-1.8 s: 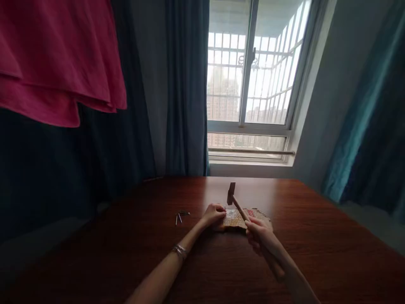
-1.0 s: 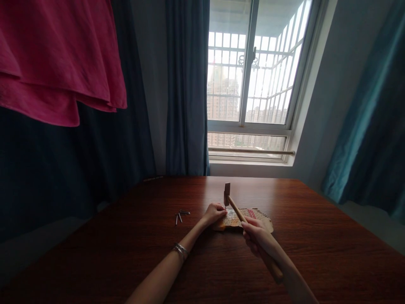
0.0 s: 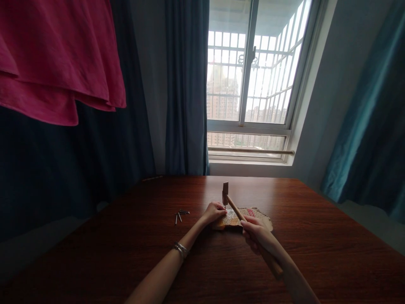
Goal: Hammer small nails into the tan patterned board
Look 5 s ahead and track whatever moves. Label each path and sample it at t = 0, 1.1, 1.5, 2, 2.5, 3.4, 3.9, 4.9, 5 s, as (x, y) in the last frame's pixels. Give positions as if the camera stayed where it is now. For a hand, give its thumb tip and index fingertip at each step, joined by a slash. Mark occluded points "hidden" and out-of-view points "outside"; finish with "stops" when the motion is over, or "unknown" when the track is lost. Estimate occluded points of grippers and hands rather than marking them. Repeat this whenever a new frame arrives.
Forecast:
wooden-handled hammer: (244, 221) (244, 224) (243, 222) (243, 222) (243, 223) (245, 224) (258, 224) (283, 233) (283, 233)
left hand: (228, 212)/(226, 214) (227, 212)/(227, 213) (227, 212)/(227, 212) (227, 212)/(226, 213) (227, 212)/(226, 213) (227, 212)/(226, 213) (227, 215)/(228, 206) (221, 230)/(223, 206) (221, 230)/(223, 206)
right hand: (240, 220)/(241, 223) (240, 222)/(240, 224) (238, 220)/(238, 223) (239, 222)/(237, 222) (240, 222)/(240, 225) (241, 224)/(240, 226) (253, 223)/(251, 215) (282, 235)/(281, 231) (282, 236)/(280, 233)

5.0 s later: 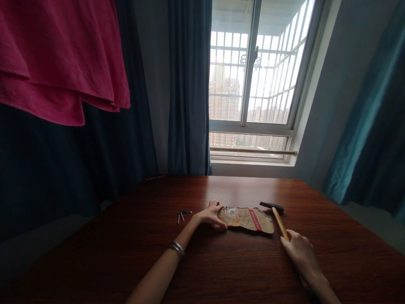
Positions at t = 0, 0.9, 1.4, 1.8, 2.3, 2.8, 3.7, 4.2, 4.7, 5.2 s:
small metal nail: (178, 219) (178, 219) (178, 219) (178, 221) (179, 218) (189, 222) (214, 233) (225, 220) (229, 210) (229, 211)
left hand: (223, 230)/(225, 207) (213, 206)/(211, 193) (177, 216)/(178, 217) (175, 218)/(176, 221) (175, 218)/(176, 222) unknown
right hand: (284, 237)/(283, 234) (283, 237)/(285, 240) (271, 254)/(263, 250) (266, 266)/(254, 261) (265, 267)/(255, 261) (229, 236)/(226, 238) (213, 234)/(213, 237) (224, 219)/(224, 220) (230, 207)/(229, 208) (230, 208)/(228, 209)

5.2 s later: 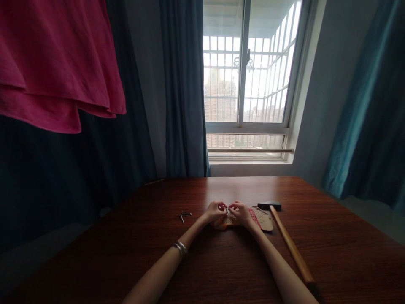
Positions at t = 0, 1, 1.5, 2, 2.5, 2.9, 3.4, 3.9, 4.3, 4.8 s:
wooden-handled hammer: (285, 235) (285, 235) (285, 235) (285, 235) (287, 230) (269, 213) (252, 222) stops
right hand: (229, 207)/(228, 209) (229, 208)/(227, 209) (233, 206)/(230, 207) (273, 214)/(281, 211) (277, 218)/(279, 218) (262, 197)/(259, 198) (242, 207)/(243, 211) stops

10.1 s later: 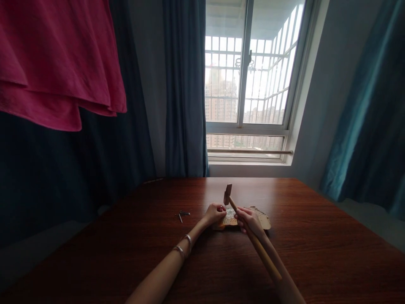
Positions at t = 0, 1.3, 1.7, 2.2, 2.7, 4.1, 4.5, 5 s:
wooden-handled hammer: (246, 225) (251, 220) (249, 216) (251, 223) (256, 223) (244, 228) (243, 225) (244, 224)
right hand: (237, 210)/(235, 212) (242, 212)/(239, 206) (251, 204)/(246, 198) (246, 228)/(245, 219) (257, 216)/(249, 214) (241, 223)/(239, 226) (240, 220)/(239, 224) (240, 222)/(238, 224)

